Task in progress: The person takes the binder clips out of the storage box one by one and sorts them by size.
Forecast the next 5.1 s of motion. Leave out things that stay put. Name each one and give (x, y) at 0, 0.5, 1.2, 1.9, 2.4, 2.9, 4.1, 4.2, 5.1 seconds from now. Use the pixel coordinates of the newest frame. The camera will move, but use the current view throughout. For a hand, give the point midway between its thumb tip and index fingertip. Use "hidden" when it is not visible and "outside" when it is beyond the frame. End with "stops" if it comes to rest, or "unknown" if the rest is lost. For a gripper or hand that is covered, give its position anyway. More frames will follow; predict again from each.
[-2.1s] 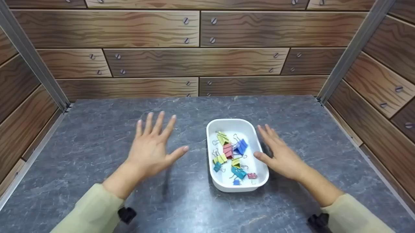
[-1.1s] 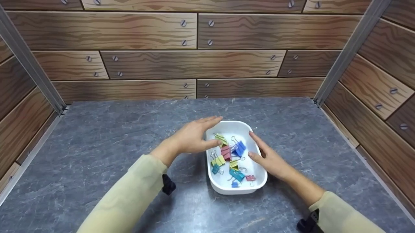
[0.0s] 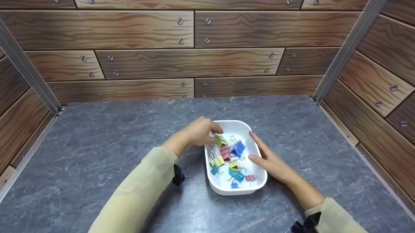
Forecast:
large yellow binder clip: (220, 140) (220, 140) (220, 141) (216, 139) (206, 125) (192, 128) (190, 142) stops
left hand: (225, 140) (223, 139) (224, 138) (225, 132) (213, 115) (199, 116) (196, 130) stops

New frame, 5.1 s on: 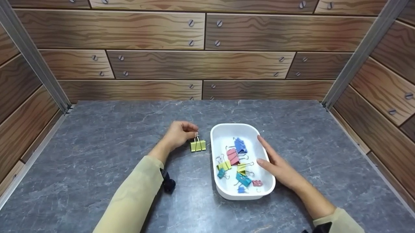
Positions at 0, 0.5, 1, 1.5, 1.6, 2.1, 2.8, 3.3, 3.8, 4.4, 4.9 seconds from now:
left hand: (203, 135) (204, 135) (200, 128) (220, 128) (226, 130) (243, 141) (247, 148) (248, 149) stops

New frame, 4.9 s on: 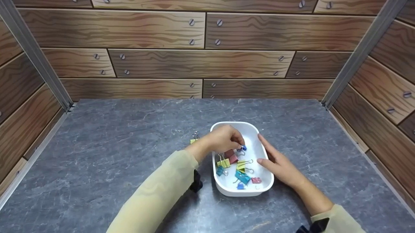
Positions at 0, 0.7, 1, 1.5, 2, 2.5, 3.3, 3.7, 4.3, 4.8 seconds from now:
large pink binder clip: (231, 156) (235, 144) (225, 130) (197, 123) (181, 130) (174, 134) (176, 142) stops
left hand: (246, 149) (248, 133) (235, 120) (207, 113) (190, 119) (182, 124) (183, 132) (184, 134) (185, 135) (181, 133)

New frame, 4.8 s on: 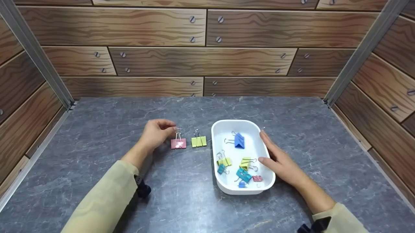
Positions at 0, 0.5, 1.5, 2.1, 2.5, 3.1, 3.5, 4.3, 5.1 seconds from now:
left hand: (182, 131) (185, 113) (238, 125) (241, 132) (241, 136) (243, 139) (243, 140) (244, 137) (246, 125)

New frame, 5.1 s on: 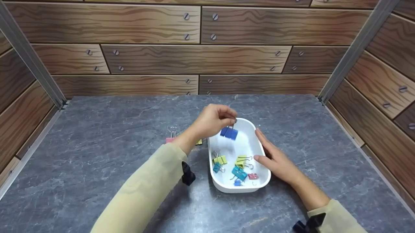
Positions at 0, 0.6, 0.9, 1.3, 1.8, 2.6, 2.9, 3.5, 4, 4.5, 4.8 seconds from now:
large blue binder clip: (229, 133) (202, 119) (180, 118) (159, 122) (149, 131) (150, 140) (150, 142) stops
left hand: (241, 122) (211, 107) (189, 106) (166, 109) (157, 119) (158, 128) (159, 129) stops

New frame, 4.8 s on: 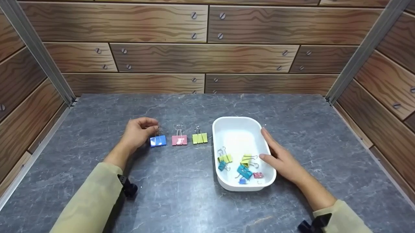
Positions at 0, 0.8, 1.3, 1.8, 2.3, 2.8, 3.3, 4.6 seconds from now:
left hand: (165, 129) (178, 116) (217, 125) (232, 137) (233, 144) (233, 148) (234, 151) (233, 154)

